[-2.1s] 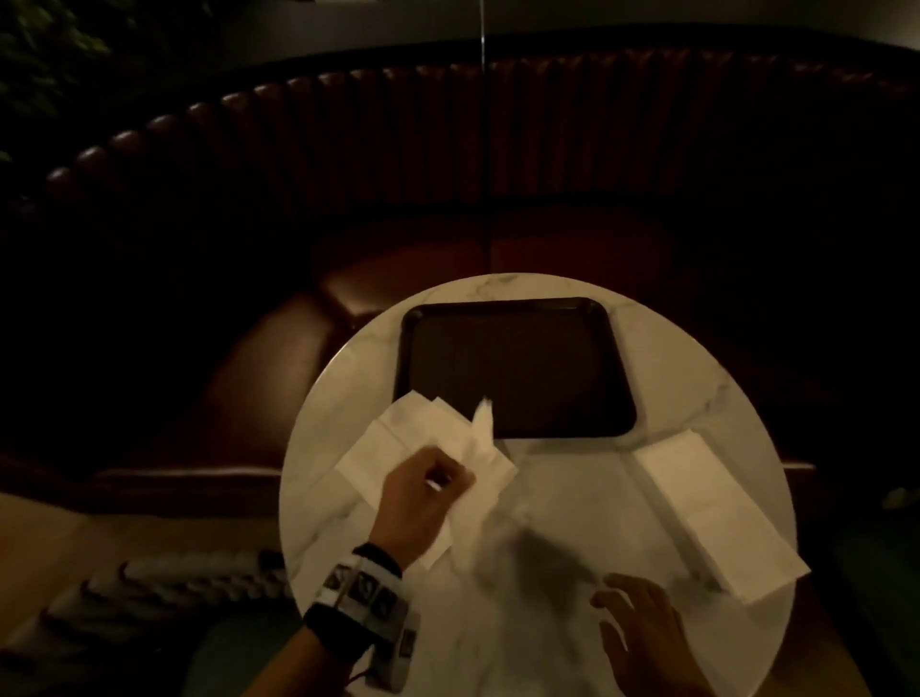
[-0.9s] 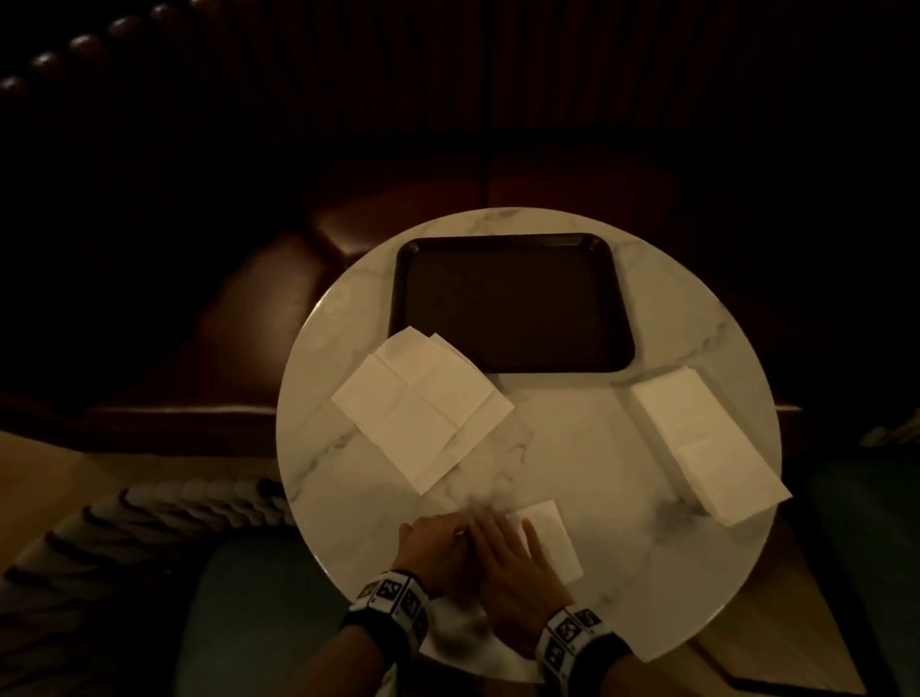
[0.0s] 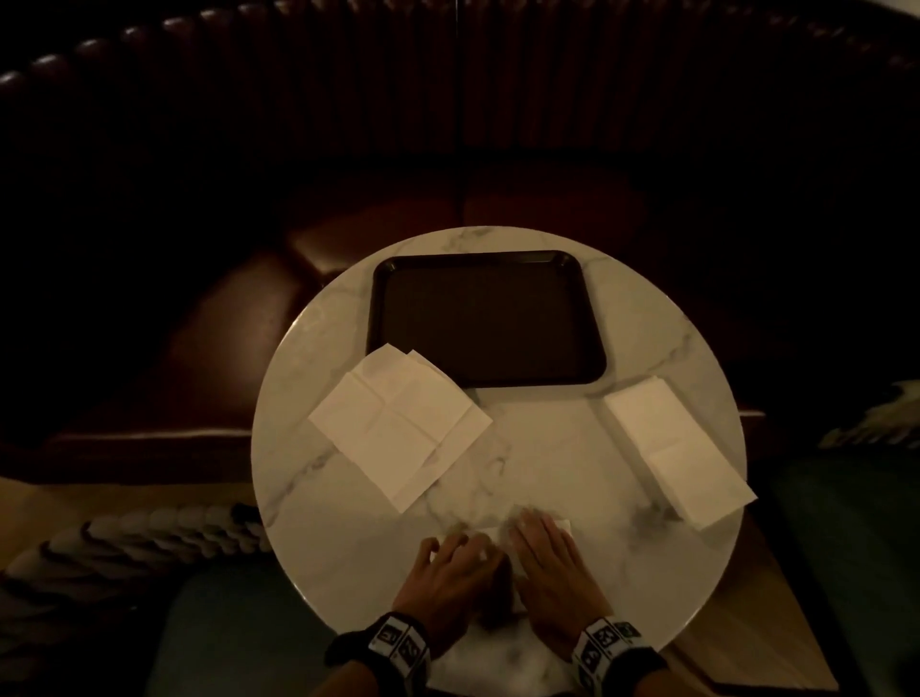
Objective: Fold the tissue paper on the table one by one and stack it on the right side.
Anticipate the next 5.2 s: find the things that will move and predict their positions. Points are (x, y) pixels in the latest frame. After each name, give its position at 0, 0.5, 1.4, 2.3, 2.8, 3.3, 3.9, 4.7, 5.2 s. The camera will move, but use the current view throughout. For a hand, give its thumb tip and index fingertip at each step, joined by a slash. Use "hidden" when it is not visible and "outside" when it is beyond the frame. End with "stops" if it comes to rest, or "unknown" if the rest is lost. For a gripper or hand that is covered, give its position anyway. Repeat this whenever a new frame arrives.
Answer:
white tissue paper: (503, 566) (523, 559) (679, 446) stops
white tissue paper: (395, 424) (395, 424) (395, 424) (403, 405) (412, 420) (413, 397) (379, 416) (469, 587) (477, 564)
left hand: (478, 620)/(496, 576) (472, 575)/(482, 526) (670, 385)/(669, 373) (418, 423)/(418, 400) (395, 412)/(381, 407) (405, 391)/(399, 403) (386, 407)/(381, 414) (451, 565)/(438, 553) (440, 618)/(449, 570)
right hand: (524, 582)/(514, 535) (552, 579)/(539, 533) (738, 471)/(740, 460) (667, 475)/(672, 453) (623, 532)/(625, 536) (622, 501)/(628, 519) (591, 509)/(581, 511) (483, 561)/(493, 532) (509, 637)/(491, 572)

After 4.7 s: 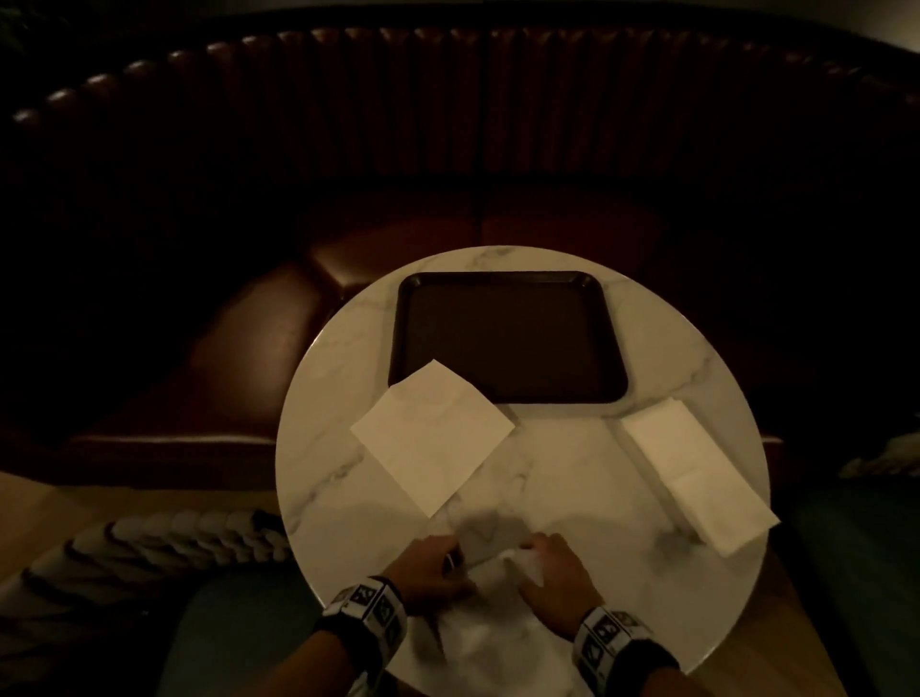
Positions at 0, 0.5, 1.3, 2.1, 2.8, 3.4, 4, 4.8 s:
white tissue paper: (492, 604) (499, 581) (526, 588) (589, 539) (698, 468) stops
white tissue paper: (433, 435) (433, 435) (433, 435) (433, 435) (433, 435) (438, 418) (442, 437) (485, 549)
left hand: (475, 580)/(462, 567) (462, 634)/(471, 585) (476, 609)/(487, 559) (597, 486)/(590, 481) (685, 470)/(691, 450) (456, 427)/(408, 403) (435, 442)/(418, 420) (419, 525)/(403, 478)
right hand: (507, 577)/(516, 549) (533, 656)/(513, 589) (580, 592)/(571, 588) (626, 570)/(635, 567) (732, 497)/(744, 465) (663, 509)/(672, 476) (559, 526)/(551, 494) (469, 644)/(483, 589)

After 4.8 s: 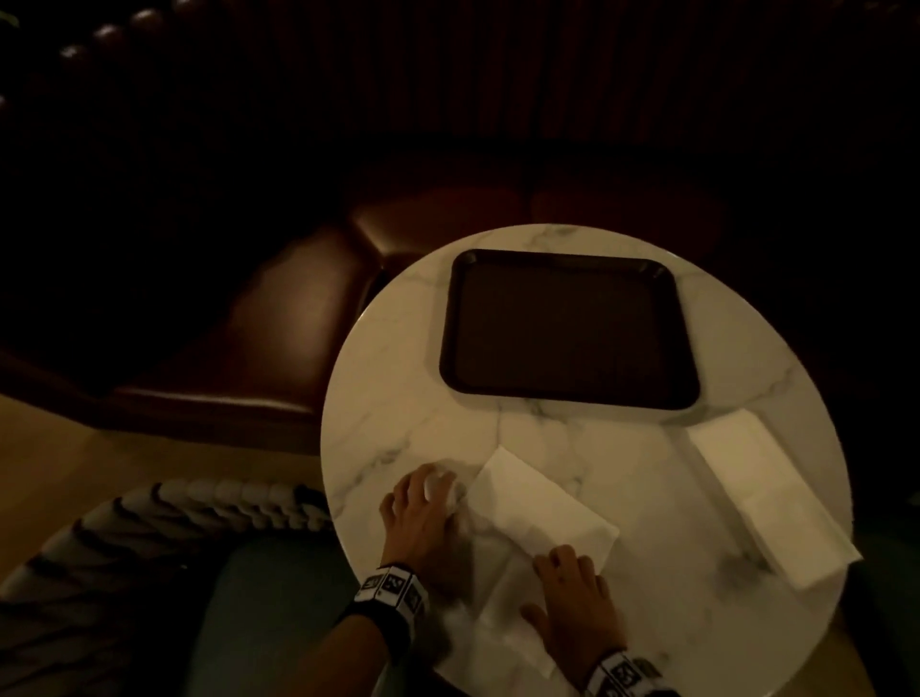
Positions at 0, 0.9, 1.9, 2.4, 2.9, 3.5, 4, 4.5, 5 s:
white tissue paper: (535, 553) (519, 533) (543, 559) (516, 525) (578, 538) (779, 487) (770, 495) hidden hidden
stack of folded white tissues: (770, 499) (770, 499) (770, 499) (770, 499) (770, 499) (770, 499) (770, 499) (770, 500) (663, 535)
left hand: (469, 523)/(453, 471) (481, 548)/(498, 521) (518, 536)/(517, 539) (517, 516)/(514, 521) (547, 466)/(550, 469) (776, 419)/(766, 415) (776, 459)/(801, 443) (751, 485)/(774, 453) (633, 517)/(639, 487)
right hand: (518, 652)/(533, 596) (557, 563)/(544, 543) (580, 555)/(577, 553) (518, 540)/(524, 546) (643, 569)/(628, 567) (854, 535)/(854, 538) (810, 497)/(836, 480) (791, 516)/(819, 490) (696, 525)/(700, 510)

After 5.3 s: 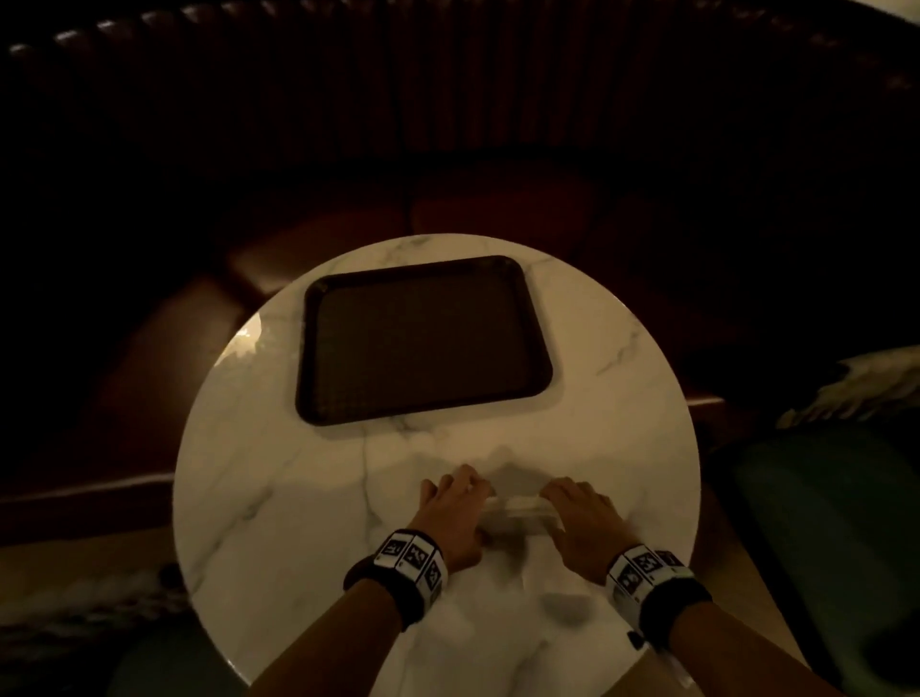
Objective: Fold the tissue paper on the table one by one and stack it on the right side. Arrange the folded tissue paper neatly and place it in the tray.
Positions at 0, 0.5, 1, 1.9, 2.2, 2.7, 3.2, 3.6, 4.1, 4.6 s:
stack of folded white tissues: (515, 537) (503, 546) (458, 509) (450, 495) (449, 503) (452, 502) (455, 517) (455, 517) (451, 512) (443, 514)
left hand: (483, 540)/(490, 498) (472, 544)/(465, 521) (421, 529)/(403, 507) (410, 524)/(384, 489) (404, 528)/(380, 488) (412, 532)/(389, 492) (398, 546)/(391, 509) (397, 541)/(393, 517) (398, 533)/(396, 508) (390, 535)/(384, 499)
right hand: (550, 526)/(538, 493) (537, 526)/(531, 510) (510, 522)/(513, 492) (503, 524)/(505, 476) (504, 518)/(510, 466) (505, 524)/(508, 484) (500, 529)/(505, 488) (504, 528)/(504, 494) (500, 520)/(506, 489) (509, 541)/(508, 479)

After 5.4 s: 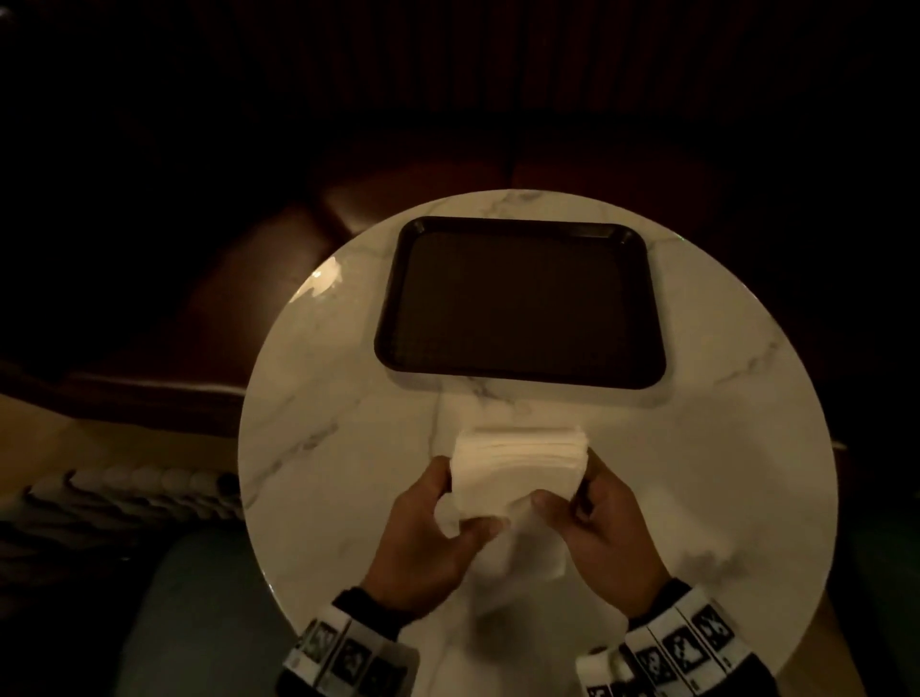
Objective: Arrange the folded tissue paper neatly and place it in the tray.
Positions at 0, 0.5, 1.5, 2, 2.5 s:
stack of folded white tissues: (517, 489) (524, 503) (513, 477) (436, 426) (440, 300)
left hand: (503, 520)/(485, 460) (499, 516)/(478, 482) (497, 522)/(466, 474) (406, 405)/(392, 375) (420, 298)/(422, 263)
right hand: (536, 496)/(538, 449) (537, 521)/(551, 488) (522, 507)/(535, 469) (462, 410)/(503, 355) (462, 312)/(462, 267)

